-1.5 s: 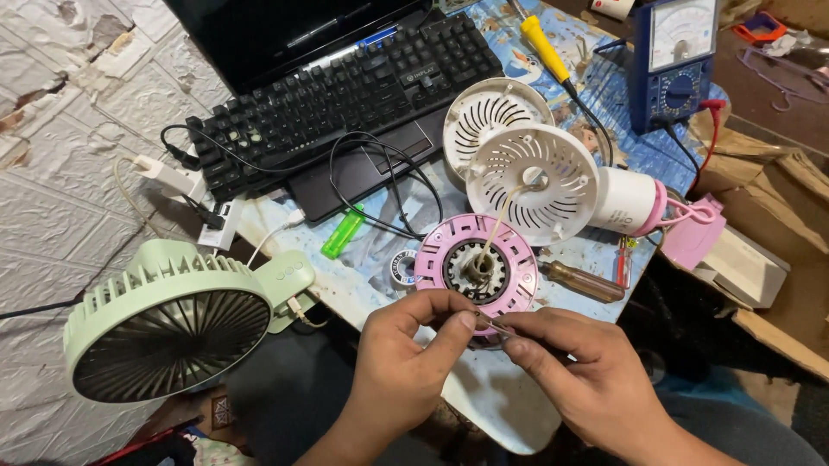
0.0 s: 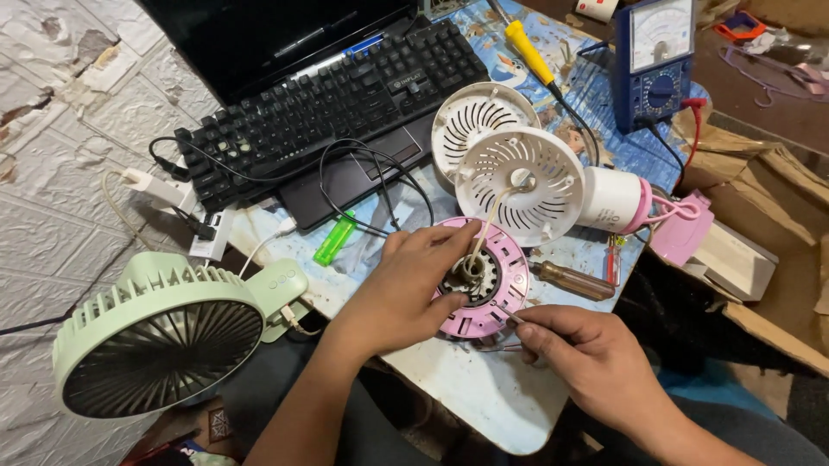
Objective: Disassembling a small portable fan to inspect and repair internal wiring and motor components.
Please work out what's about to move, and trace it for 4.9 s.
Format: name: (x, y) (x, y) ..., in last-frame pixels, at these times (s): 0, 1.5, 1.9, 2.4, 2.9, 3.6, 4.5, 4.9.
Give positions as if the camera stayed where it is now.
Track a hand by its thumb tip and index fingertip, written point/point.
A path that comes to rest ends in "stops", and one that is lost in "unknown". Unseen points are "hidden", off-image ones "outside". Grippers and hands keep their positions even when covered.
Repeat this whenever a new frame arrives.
pink round fan motor housing: (475, 277) (500, 282) (502, 293) (501, 300) (499, 296) stops
metal tweezers: (516, 318) (523, 336) (523, 334) (519, 329) (519, 332) (519, 324) stops
white fan grille with wire through its hub: (521, 185) (521, 185) (522, 184) (528, 195) (529, 196) (534, 200) (534, 200) (527, 187)
left hand: (464, 300)/(481, 223) (509, 296)/(503, 277) (497, 305)/(510, 272) (497, 320)/(532, 280) (494, 317)/(529, 283) (491, 308)/(523, 286) (488, 309)/(522, 284) (494, 315)/(519, 271)
right hand: (524, 332)/(512, 326) (536, 352)/(519, 343) (534, 346)/(518, 347) (534, 345)/(523, 361) (533, 344)/(526, 343) (531, 333)/(521, 333) (524, 332)/(516, 329) (530, 329)/(522, 333)

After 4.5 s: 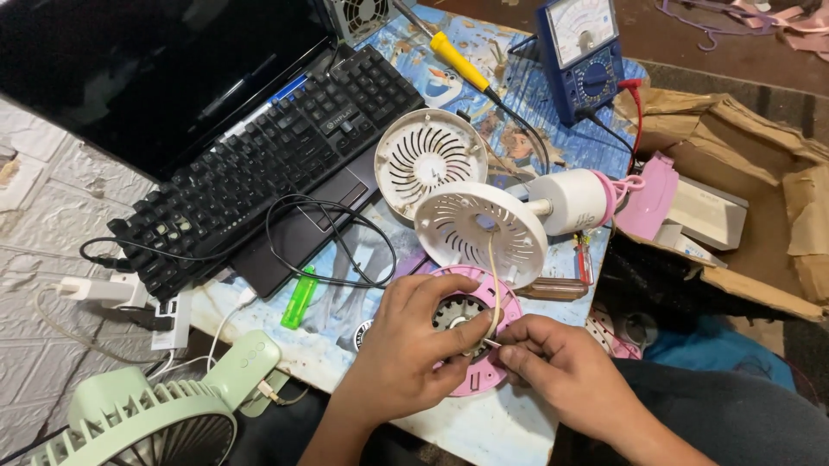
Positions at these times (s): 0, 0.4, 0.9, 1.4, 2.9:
pink round fan motor housing: (464, 330) (465, 330) (477, 334) stops
metal tweezers: (495, 344) (497, 342) (509, 343) (518, 364) (510, 360)
white fan grille with wire through its hub: (481, 233) (472, 221) stops
left hand: (459, 350)/(486, 321) (466, 355)/(481, 307) (491, 362)/(470, 301) (505, 369)/(503, 349) (500, 364)/(503, 341)
right hand: (505, 354)/(497, 351) (510, 351)/(503, 355) (530, 354)/(520, 359) (533, 374)/(529, 383) (523, 370)/(505, 363)

